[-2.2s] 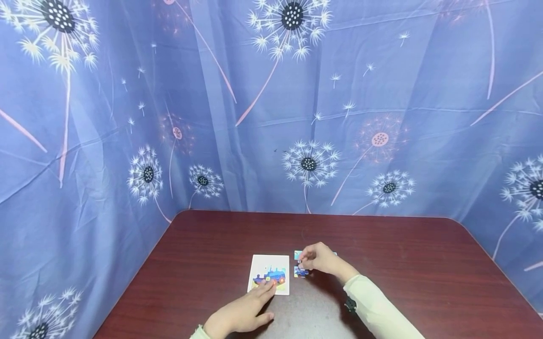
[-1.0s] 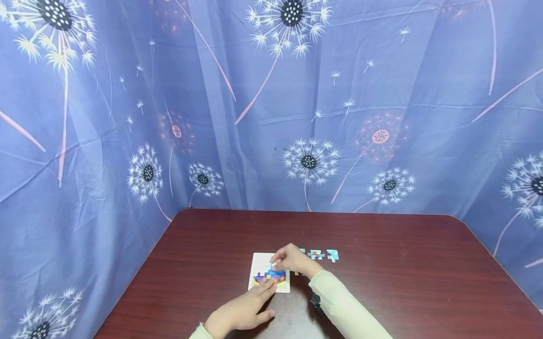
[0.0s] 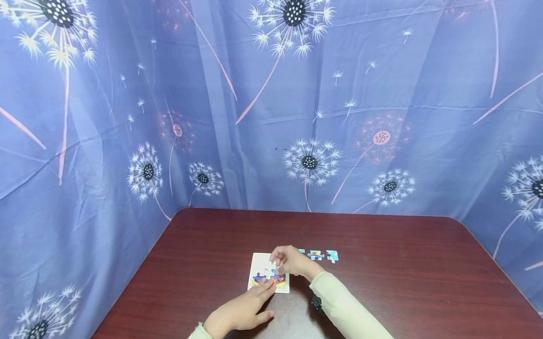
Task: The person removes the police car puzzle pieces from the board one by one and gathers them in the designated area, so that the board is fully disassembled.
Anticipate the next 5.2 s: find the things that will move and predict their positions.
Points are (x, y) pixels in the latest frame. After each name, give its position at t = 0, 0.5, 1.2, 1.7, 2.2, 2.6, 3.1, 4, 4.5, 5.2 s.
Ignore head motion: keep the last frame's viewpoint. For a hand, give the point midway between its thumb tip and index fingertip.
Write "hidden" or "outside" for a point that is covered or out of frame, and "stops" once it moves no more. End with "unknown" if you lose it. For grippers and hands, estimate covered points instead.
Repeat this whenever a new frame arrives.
blue puzzle piece with tabs: (270, 271) (270, 271) (279, 262) (300, 263) (315, 267) (317, 269) stops
right hand: (278, 268) (276, 266) (284, 255) (305, 256) (321, 260) (321, 263) (323, 265) (315, 260) (292, 262) (283, 272)

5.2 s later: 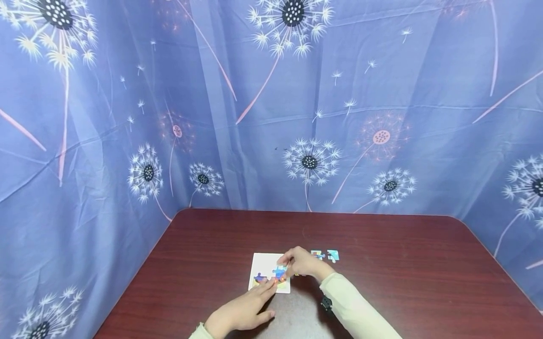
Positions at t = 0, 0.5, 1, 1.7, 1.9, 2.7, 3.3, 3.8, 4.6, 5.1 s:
light blue edge puzzle piece: (280, 272) (280, 271) (280, 271) (279, 267) (284, 259) (328, 255) (338, 269) stops
left hand: (279, 299) (280, 299) (279, 299) (279, 298) (278, 298) (279, 298) (279, 299) (279, 299) (279, 300) (285, 307)
right hand: (284, 272) (283, 275) (283, 272) (284, 264) (288, 256) (330, 251) (340, 266) (338, 268) (339, 267) (321, 259)

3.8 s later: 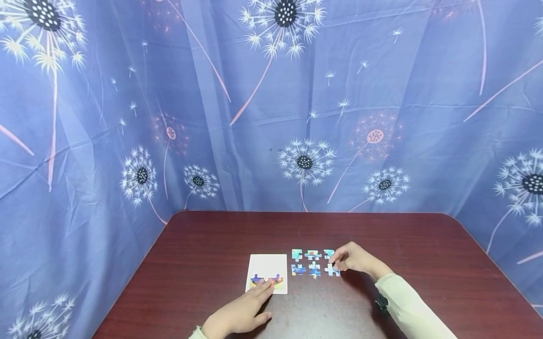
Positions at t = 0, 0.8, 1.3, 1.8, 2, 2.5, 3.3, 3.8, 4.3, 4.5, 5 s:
dark blue and yellow corner puzzle piece: (256, 282) (256, 282) (256, 282) (256, 282) (256, 282) (256, 282) (257, 281) (257, 281) (257, 280) (257, 280) (263, 269)
left hand: (276, 300) (276, 301) (282, 308) stops
right hand: (334, 267) (336, 267) (317, 259) (298, 259) (290, 261) (270, 268) (260, 277) (260, 277) (261, 276) (261, 275) (266, 266)

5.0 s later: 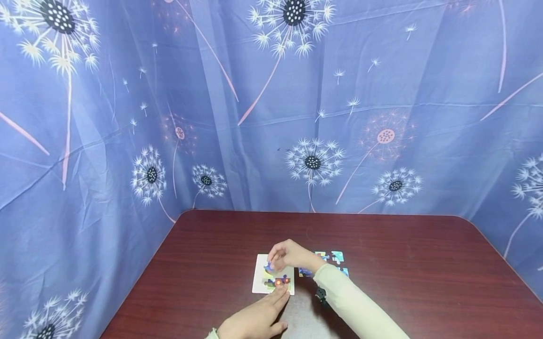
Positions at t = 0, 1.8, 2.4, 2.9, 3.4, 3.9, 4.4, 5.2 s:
dark blue and yellow corner puzzle piece: (270, 269) (305, 290) stops
right hand: (273, 267) (311, 284) (311, 278) (296, 269) (278, 273) (274, 280) (274, 280) (279, 273)

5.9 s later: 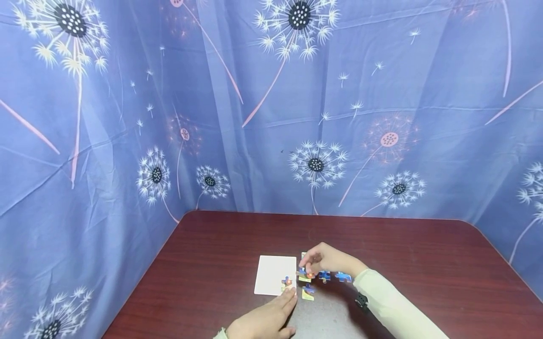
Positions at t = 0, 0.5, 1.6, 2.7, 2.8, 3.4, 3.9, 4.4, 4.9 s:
blue, red and yellow edge puzzle piece: (305, 275) (321, 286) (329, 294) stops
left hand: (299, 314) (299, 314) (299, 315) (266, 273) stops
right hand: (307, 270) (323, 280) (329, 287) (297, 276) (294, 277) stops

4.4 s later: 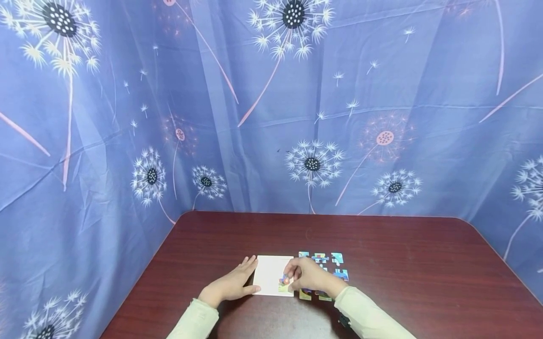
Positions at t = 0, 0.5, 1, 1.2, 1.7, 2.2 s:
orange and yellow corner puzzle piece: (284, 283) (283, 284) (292, 276) (299, 275) (323, 274) hidden
right hand: (289, 283) (289, 280) (297, 273) (304, 271) (328, 270) unknown

